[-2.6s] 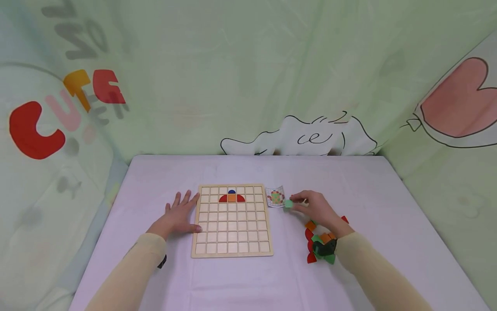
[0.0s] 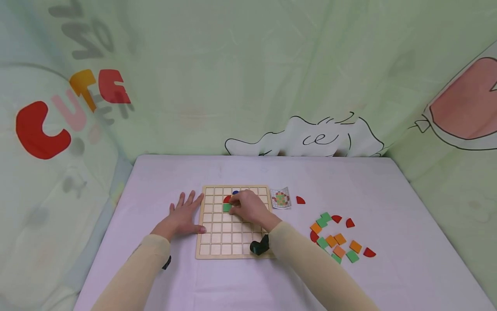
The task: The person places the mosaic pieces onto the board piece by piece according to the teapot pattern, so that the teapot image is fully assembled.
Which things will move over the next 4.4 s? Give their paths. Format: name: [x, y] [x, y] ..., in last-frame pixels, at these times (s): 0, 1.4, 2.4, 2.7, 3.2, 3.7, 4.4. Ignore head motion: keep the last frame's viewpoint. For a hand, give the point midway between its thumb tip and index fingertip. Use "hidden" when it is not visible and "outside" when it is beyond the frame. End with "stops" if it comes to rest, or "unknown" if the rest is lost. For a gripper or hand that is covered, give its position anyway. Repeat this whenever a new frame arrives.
green square tile: [325, 217] [325, 217] [325, 217] [326, 216] [328, 216] [324, 212] [289, 205]
right hand: [241, 208] [287, 199] [340, 214] [339, 217] [340, 217] [337, 213] [303, 206]

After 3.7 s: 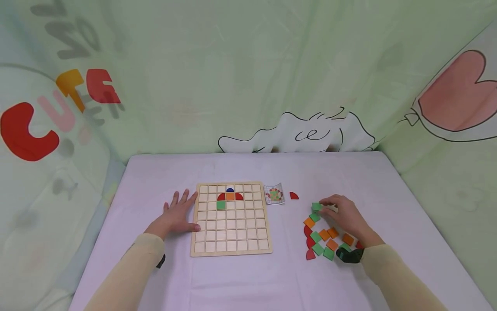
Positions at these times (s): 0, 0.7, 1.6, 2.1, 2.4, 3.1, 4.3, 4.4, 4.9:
green square tile: [317, 206] [282, 201] [239, 205] [233, 205] stops
right hand: [330, 207] [296, 202] [254, 204] [248, 204] [246, 204] [245, 204] [271, 200] [281, 199] [323, 202]

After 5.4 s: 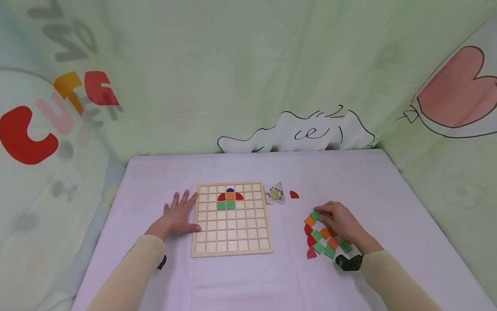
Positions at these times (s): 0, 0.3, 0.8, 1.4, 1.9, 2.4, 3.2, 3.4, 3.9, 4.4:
green square tile: [315, 215] [315, 216] [316, 214] [292, 207] [258, 207] [247, 204] [240, 204] stops
right hand: [327, 214] [327, 216] [328, 215] [305, 206] [273, 206] [259, 204] [254, 204] stops

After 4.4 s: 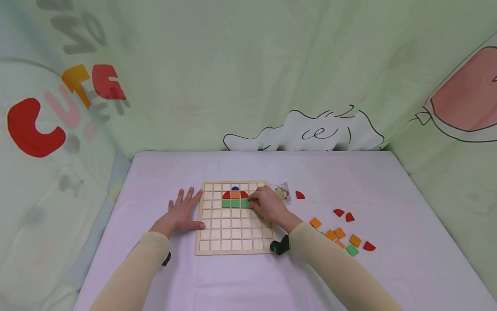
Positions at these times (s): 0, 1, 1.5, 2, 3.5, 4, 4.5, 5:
green square tile: [322, 237] [322, 237] [322, 237] [322, 237] [322, 237] [318, 231] [287, 227] [260, 221]
right hand: [259, 203] [273, 204] [306, 206] [334, 213] [336, 238] [331, 233] [301, 227] [274, 222]

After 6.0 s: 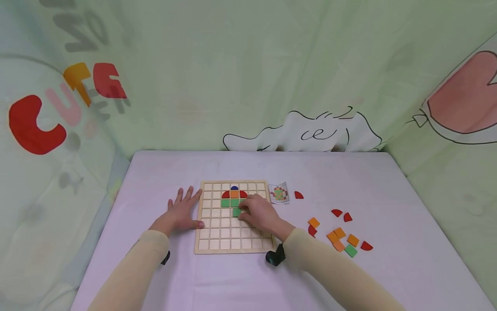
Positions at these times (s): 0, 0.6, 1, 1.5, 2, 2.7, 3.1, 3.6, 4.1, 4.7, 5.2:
orange square tile: [314, 223] [314, 223] [314, 223] [314, 223] [314, 223] [314, 223] [314, 223] [314, 223] [314, 224] [314, 222] [302, 218]
right hand: [250, 212] [249, 213] [248, 212] [248, 212] [255, 213] [292, 212] [317, 215] [328, 222] [325, 224] [326, 224] [314, 219]

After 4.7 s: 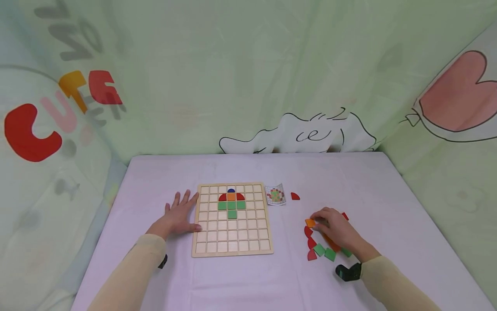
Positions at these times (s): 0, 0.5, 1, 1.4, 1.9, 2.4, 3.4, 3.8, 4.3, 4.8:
orange square tile: [310, 223] [298, 219] [272, 216] [256, 215] [240, 214] [228, 214] [223, 214] stops
right hand: [322, 224] [310, 220] [285, 216] [269, 216] [254, 214] [241, 214] [235, 215] [235, 215] [244, 215] [275, 214]

